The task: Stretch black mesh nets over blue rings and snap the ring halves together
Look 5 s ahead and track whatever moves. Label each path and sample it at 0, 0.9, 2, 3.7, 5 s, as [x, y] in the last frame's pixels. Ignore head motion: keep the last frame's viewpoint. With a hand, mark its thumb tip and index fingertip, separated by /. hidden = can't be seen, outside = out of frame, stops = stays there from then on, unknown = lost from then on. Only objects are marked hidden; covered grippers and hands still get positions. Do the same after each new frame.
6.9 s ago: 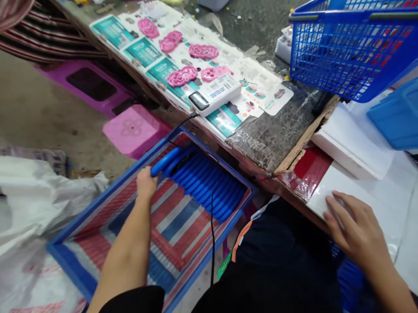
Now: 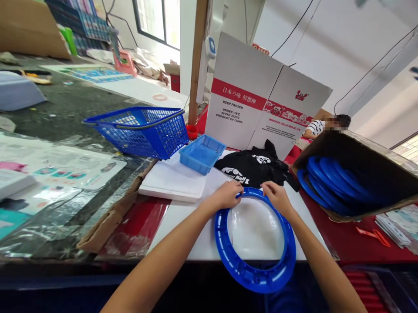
blue plastic ring half: [255, 238] [238, 221] [245, 219] [246, 231] [236, 236]
black Throw Ball mesh net: hidden [290, 172] [246, 219] [236, 220] [241, 211]
left hand: [238, 197]/[242, 196] [231, 186]/[234, 183] [252, 212]/[252, 201] [238, 192]/[235, 198] [247, 192]/[242, 199]
right hand: [260, 187]/[259, 192] [311, 166]/[306, 170] [275, 206]/[273, 205] [251, 191]/[248, 184] [250, 194]/[246, 182]

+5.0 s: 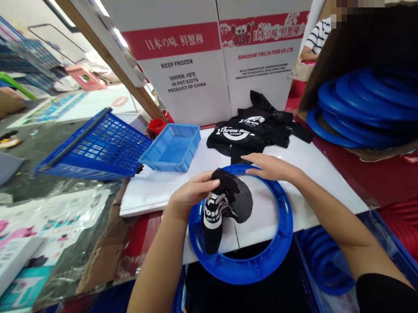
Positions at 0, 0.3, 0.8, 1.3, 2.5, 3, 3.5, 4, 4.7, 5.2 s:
black Throw Ball mesh net: [224, 207] [227, 223] [243, 201] [242, 217] [252, 249] [241, 215] [240, 216] [241, 214] [240, 212] [240, 209]
left hand: [223, 183]/[227, 188] [245, 224]/[238, 228] [235, 181]/[236, 185] [241, 189]/[242, 192] [241, 200]/[239, 203] [229, 183]/[231, 183] [235, 181]/[235, 183] [235, 177]/[237, 179] [235, 175]/[243, 174] [233, 174]/[243, 171]
right hand: [245, 172]/[238, 159] [257, 184]/[249, 169] [242, 171]/[245, 173] [256, 201]/[252, 196] [265, 218]/[265, 221] [250, 190]/[252, 195] [248, 182]/[247, 187] [247, 178]/[246, 179] [249, 171]/[251, 176] [248, 168]/[249, 173]

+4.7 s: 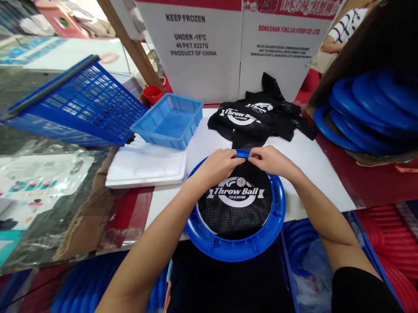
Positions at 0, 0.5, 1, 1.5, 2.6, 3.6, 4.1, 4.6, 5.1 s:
blue plastic ring half: [235, 204] [235, 204] [235, 204] [236, 205] [237, 207] [235, 193] [236, 193] [242, 206] [241, 237]
black Throw Ball mesh net: [236, 197] [235, 194] [234, 194] [237, 193] [237, 191] [236, 184] [236, 183] [241, 192] [240, 215]
left hand: [235, 161]/[242, 161] [233, 159]/[244, 159] [232, 160]/[241, 158] [227, 182]/[236, 172] [251, 220]/[252, 213] [240, 221]/[246, 224] [238, 221]/[242, 227] [222, 195]/[223, 183] [230, 173]/[229, 170]
right hand: [251, 158]/[251, 164] [249, 156]/[250, 161] [251, 158]/[249, 161] [252, 156]/[246, 156] [256, 209]/[247, 209] [256, 217]/[250, 225] [256, 217]/[249, 225] [253, 239]/[253, 244] [244, 179]/[241, 174]

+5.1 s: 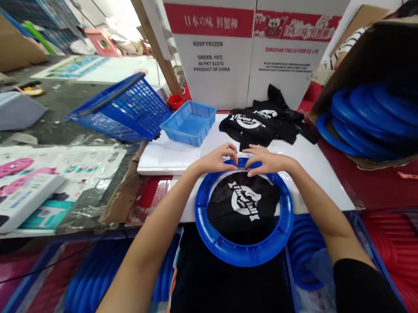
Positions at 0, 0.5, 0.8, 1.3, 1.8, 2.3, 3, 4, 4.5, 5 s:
blue plastic ring half: [244, 211] [243, 211] [243, 211] [242, 211] [242, 211] [243, 211] [244, 211] [262, 178] [239, 207] [240, 212]
black Throw Ball mesh net: [243, 206] [243, 206] [242, 203] [243, 203] [243, 202] [244, 201] [244, 201] [260, 174] [240, 202] [241, 207]
left hand: [236, 168]/[235, 165] [242, 177]/[243, 174] [242, 169]/[242, 172] [242, 165]/[239, 168] [242, 165]/[240, 166] [240, 164]/[242, 166] [240, 164]/[244, 167] [237, 197]/[236, 191] [235, 175]/[237, 170] [239, 171]/[240, 173]
right hand: [248, 175]/[246, 171] [244, 171]/[242, 175] [245, 169]/[244, 174] [248, 165]/[245, 169] [249, 164]/[244, 167] [253, 162]/[245, 166] [252, 163]/[244, 166] [269, 169]/[269, 164] [248, 177]/[245, 175] [244, 172]/[244, 175]

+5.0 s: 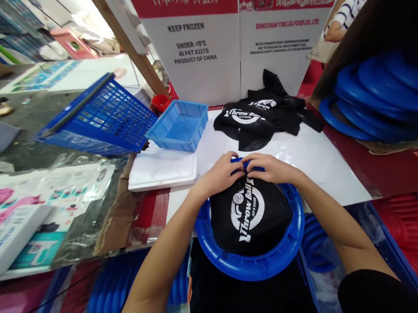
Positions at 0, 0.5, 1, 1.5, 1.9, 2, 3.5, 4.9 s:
blue plastic ring half: [249, 217] [248, 217] [249, 216] [249, 219] [249, 218] [250, 219] [259, 202] [259, 213]
black Throw Ball mesh net: [250, 212] [249, 208] [249, 207] [250, 210] [250, 210] [251, 209] [259, 196] [259, 204]
left hand: [243, 172]/[244, 174] [241, 163]/[238, 168] [241, 162]/[239, 166] [241, 164]/[239, 167] [240, 163]/[240, 167] [240, 163]/[239, 166] [243, 189]/[245, 165] [237, 165]/[235, 168]
right hand: [248, 174]/[248, 176] [247, 163]/[251, 167] [250, 162]/[252, 166] [253, 162]/[254, 169] [251, 161]/[256, 169] [251, 161]/[255, 169] [260, 168]/[252, 162] [259, 160]/[261, 163]

